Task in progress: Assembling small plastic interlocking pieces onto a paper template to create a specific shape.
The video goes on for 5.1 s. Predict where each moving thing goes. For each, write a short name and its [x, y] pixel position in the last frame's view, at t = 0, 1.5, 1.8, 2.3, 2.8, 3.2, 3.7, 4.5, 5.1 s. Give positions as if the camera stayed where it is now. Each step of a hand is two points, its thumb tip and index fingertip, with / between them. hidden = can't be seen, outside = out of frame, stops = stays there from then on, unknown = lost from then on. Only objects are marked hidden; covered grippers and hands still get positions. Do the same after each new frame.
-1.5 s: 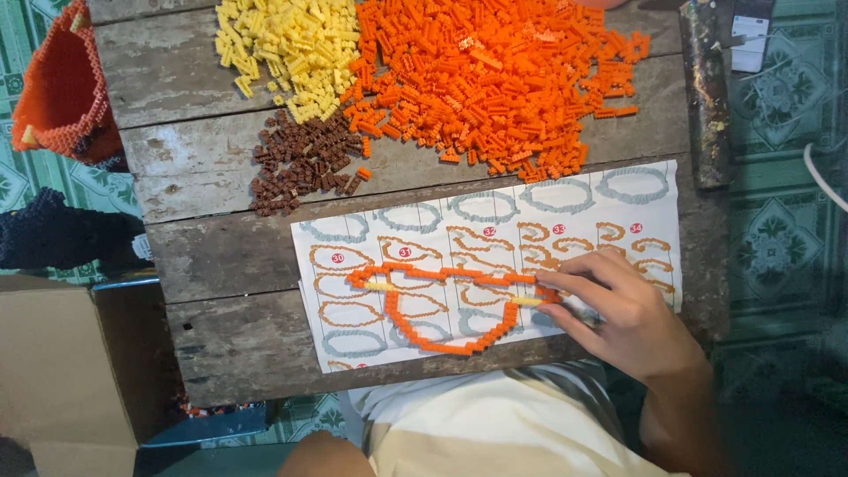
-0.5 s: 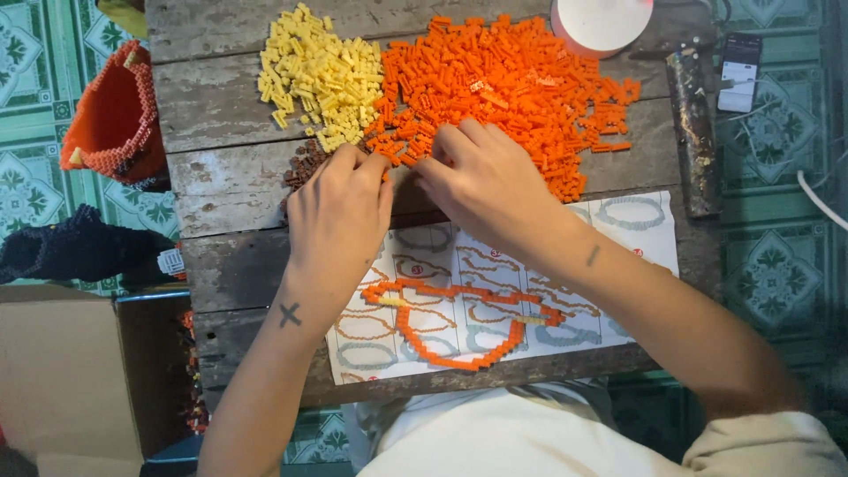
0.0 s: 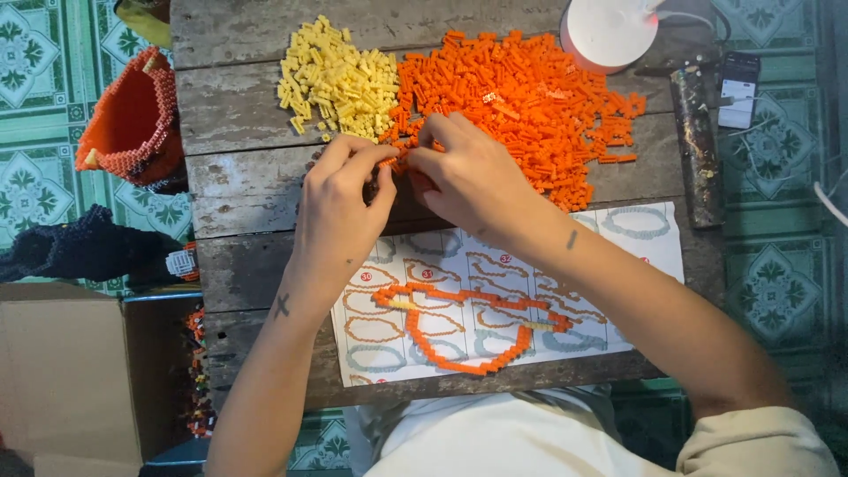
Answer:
small orange brick: [400, 160] [493, 230] [493, 227] [490, 224] [490, 225] [500, 247] [550, 281] [547, 298] [544, 298]
left hand: [383, 165]/[396, 153] [490, 245]/[488, 226] [487, 241]/[486, 224] [488, 239]/[486, 220] [492, 239]/[490, 218] [497, 252]/[493, 240] [544, 305]/[547, 286] [538, 312]/[535, 292] [537, 314]/[535, 293]
right hand: [419, 180]/[421, 169] [498, 233]/[504, 238] [498, 231]/[503, 238] [499, 226]/[495, 233] [501, 222]/[494, 229] [518, 268]/[508, 248] [553, 290]/[556, 283] [564, 317]/[556, 305] [563, 318]/[553, 306]

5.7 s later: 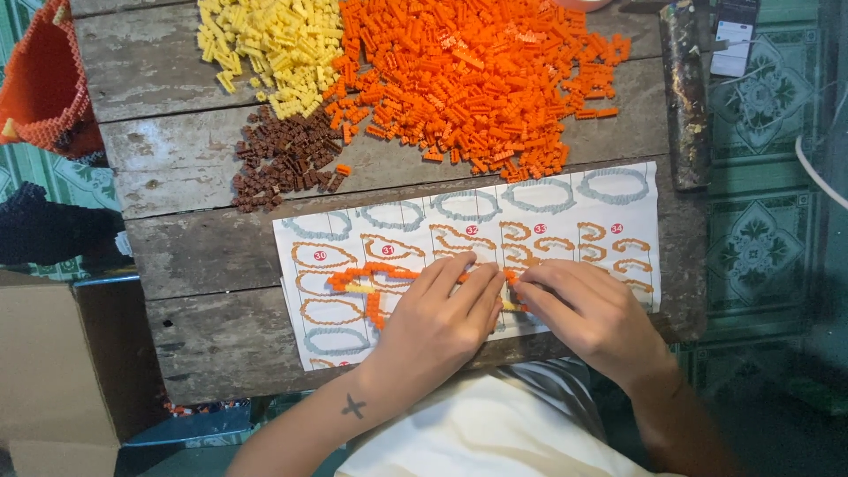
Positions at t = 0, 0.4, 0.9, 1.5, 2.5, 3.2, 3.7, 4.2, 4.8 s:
left hand: [502, 295]/[500, 273] [504, 298]/[500, 272] [503, 308]/[496, 274] [498, 314]/[489, 280] [504, 321]/[505, 287] [319, 314]/[329, 275] [322, 315]/[325, 289] [321, 307]/[322, 286] [322, 305]/[322, 285]
right hand: [523, 296]/[522, 286] [523, 289]/[521, 286] [523, 311]/[524, 289] [518, 316]/[527, 302] [519, 312]/[526, 301] [526, 318]/[530, 293] [530, 310]/[532, 294] stops

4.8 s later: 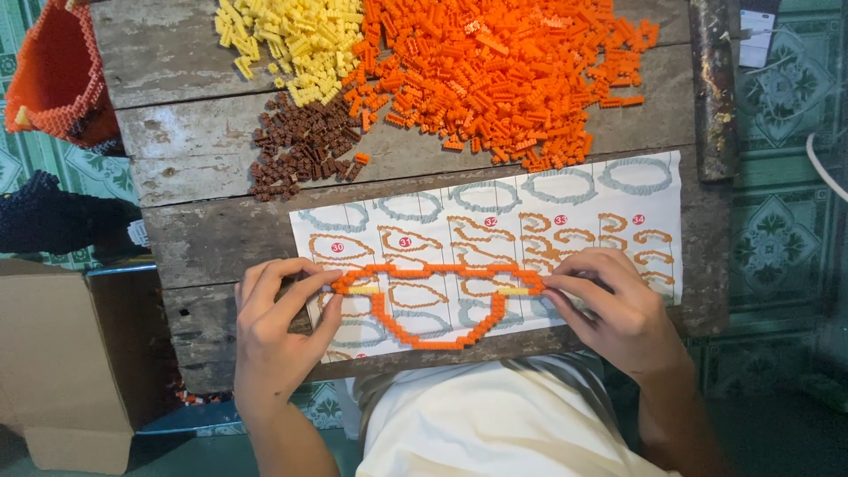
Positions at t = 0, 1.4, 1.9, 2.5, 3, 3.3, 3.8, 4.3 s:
left hand: [335, 294]/[335, 273] [366, 293]/[365, 275] [423, 303]/[416, 276] [415, 299]/[416, 275] [415, 298]/[416, 274] [415, 298]/[416, 273] [414, 298]/[416, 274] [437, 302]/[435, 275]
right hand: [546, 294]/[549, 281] [534, 303]/[539, 282] [468, 318]/[467, 274] [502, 305]/[496, 275] [515, 296]/[509, 268] [515, 293]/[507, 267] [542, 280]/[543, 258] [545, 274]/[536, 258]

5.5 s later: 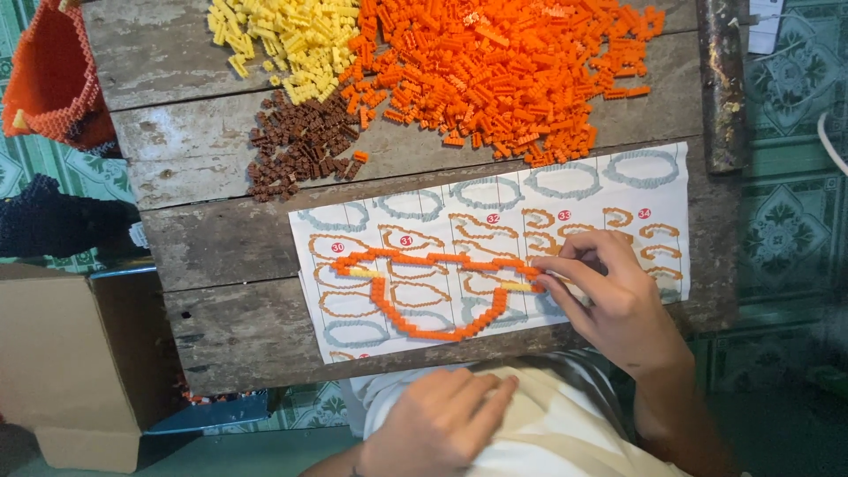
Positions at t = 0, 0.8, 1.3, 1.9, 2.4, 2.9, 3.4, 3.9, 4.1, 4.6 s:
orange and yellow brick outline: [437, 289] [441, 289] [438, 288] [437, 289] [443, 289] [472, 282] [480, 274] [484, 281] [486, 288] [485, 291]
left hand: [502, 400]/[510, 379] [498, 325]/[511, 304] [495, 322]/[510, 303] [498, 321]/[510, 301] [345, 303]/[346, 256] [361, 288]/[349, 261] [366, 281]/[360, 251] [361, 290]/[361, 277] [365, 320]/[364, 327] [363, 328]/[364, 331]
right hand: [544, 276]/[540, 261] [543, 270]/[541, 257] [541, 268]/[541, 258] [538, 268]/[542, 262] [544, 298]/[549, 262] [587, 273]/[595, 259] [591, 269]/[598, 250] [599, 278]/[612, 270] [611, 302]/[614, 309] [607, 309]/[614, 314]

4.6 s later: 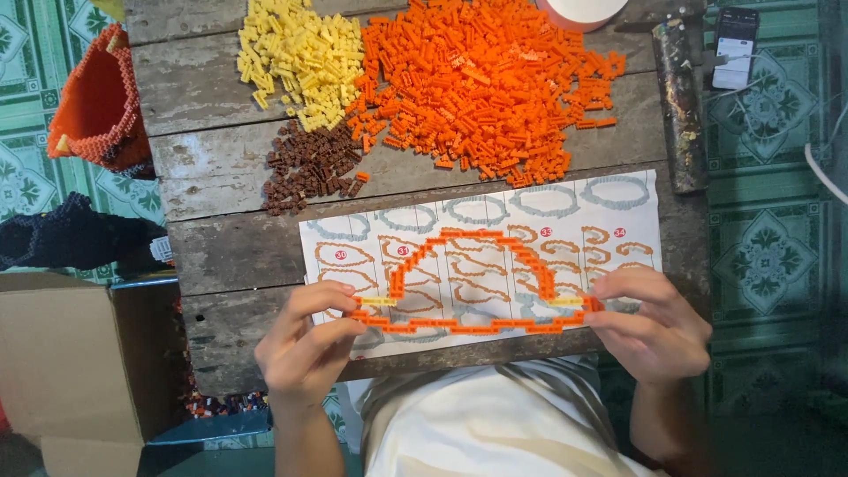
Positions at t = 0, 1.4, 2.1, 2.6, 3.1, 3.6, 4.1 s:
orange and yellow brick outline: [472, 290] [495, 282] [503, 268] [518, 278] [464, 291] [454, 288] [440, 292]
left hand: [361, 321]/[362, 324] [440, 292]/[473, 252] [392, 288]/[393, 254] [390, 288]/[392, 255] [345, 284]/[377, 251] [462, 286]/[462, 256] [484, 260]/[490, 251]
right hand: [583, 309]/[590, 313] [572, 331]/[543, 272] [545, 302]/[537, 285] [558, 312]/[548, 299] [450, 382]/[452, 340] [524, 269]/[529, 235] [521, 273]/[514, 257]

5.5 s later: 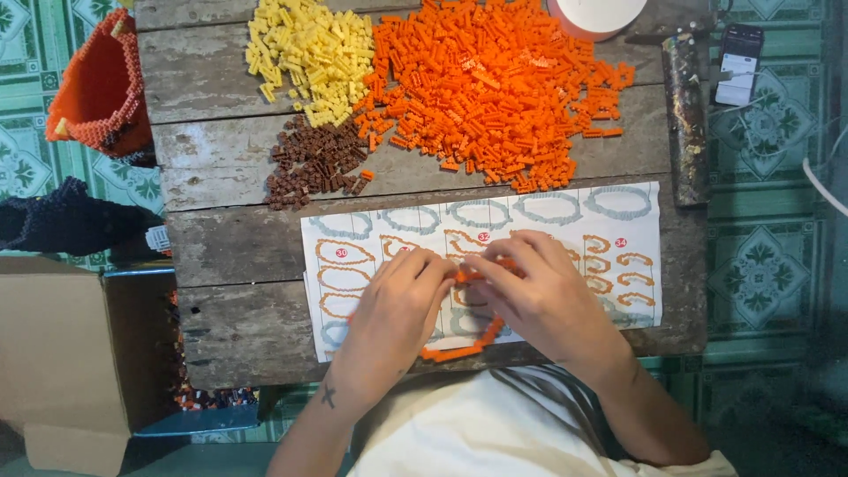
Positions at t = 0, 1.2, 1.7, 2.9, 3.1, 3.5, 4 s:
orange and yellow brick outline: [457, 307] [490, 302] [489, 306] stops
left hand: [449, 284]/[454, 274] [438, 281]/[446, 261] [442, 276]/[447, 261] [443, 353]/[451, 336] [439, 349]/[447, 337] [437, 351]/[445, 338] [450, 362]/[451, 348]
right hand: [479, 284]/[473, 259] [470, 285]/[462, 271] [461, 285]/[455, 269] [465, 349]/[461, 326] [469, 347]/[464, 325] [471, 338]/[466, 329] [465, 352]/[462, 339]

